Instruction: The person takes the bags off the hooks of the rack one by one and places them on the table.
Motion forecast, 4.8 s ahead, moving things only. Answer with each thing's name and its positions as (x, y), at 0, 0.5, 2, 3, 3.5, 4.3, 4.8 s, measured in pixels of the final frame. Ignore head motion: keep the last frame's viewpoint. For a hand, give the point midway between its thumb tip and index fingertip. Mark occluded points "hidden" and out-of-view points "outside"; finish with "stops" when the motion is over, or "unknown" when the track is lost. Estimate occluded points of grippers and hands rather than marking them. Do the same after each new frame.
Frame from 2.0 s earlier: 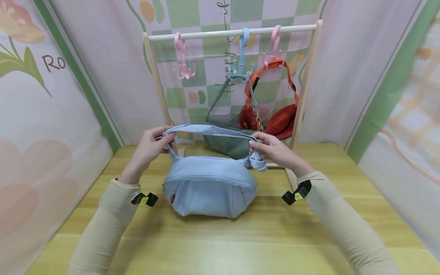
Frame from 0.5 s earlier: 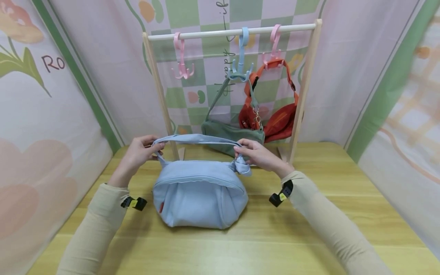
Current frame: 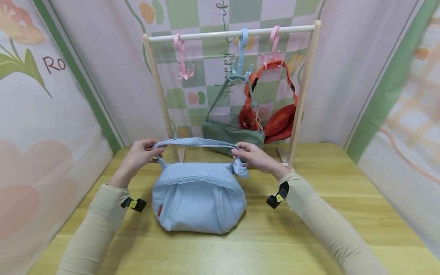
light blue fabric handbag: (199, 196) (197, 200) (192, 206) (186, 210) (183, 211) (179, 213) (176, 214)
left hand: (173, 147) (173, 151) (172, 160) (169, 164) (167, 166) (165, 169) (164, 170)
right hand: (242, 153) (240, 155) (234, 165) (229, 171) (227, 173) (224, 176) (223, 178)

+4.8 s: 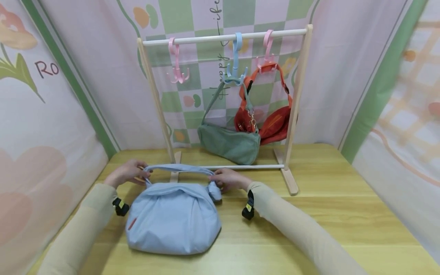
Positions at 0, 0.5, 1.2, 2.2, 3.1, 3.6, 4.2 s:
light blue fabric handbag: (173, 218) (170, 220) (166, 223) stops
left hand: (160, 174) (158, 177) (155, 181) (154, 186) stops

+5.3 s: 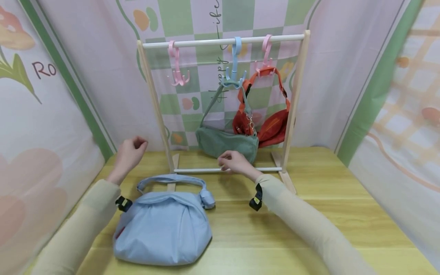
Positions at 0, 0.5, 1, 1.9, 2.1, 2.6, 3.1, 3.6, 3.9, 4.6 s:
left hand: (156, 143) (161, 124) (169, 112) (181, 95) (183, 90) (190, 79) (197, 70) (208, 66) (212, 60) (221, 50)
right hand: (228, 159) (236, 148) (242, 141) (252, 127) (254, 124) (258, 116) (260, 112) (260, 108) (260, 107) (258, 102)

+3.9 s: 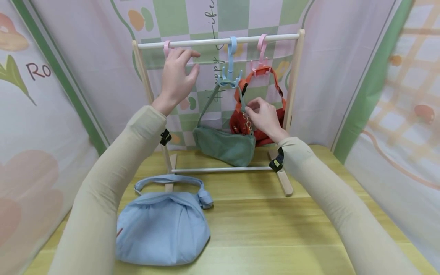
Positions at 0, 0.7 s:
left hand: (208, 60) (217, 50)

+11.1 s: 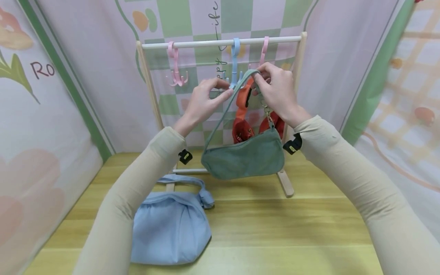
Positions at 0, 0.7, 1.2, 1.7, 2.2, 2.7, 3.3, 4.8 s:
left hand: (240, 88) (243, 113) (240, 115) (236, 112) (234, 109) (232, 107) (229, 105) (223, 108)
right hand: (262, 73) (268, 76) (272, 80) (271, 88) (275, 94) (277, 99) (279, 103) (284, 110)

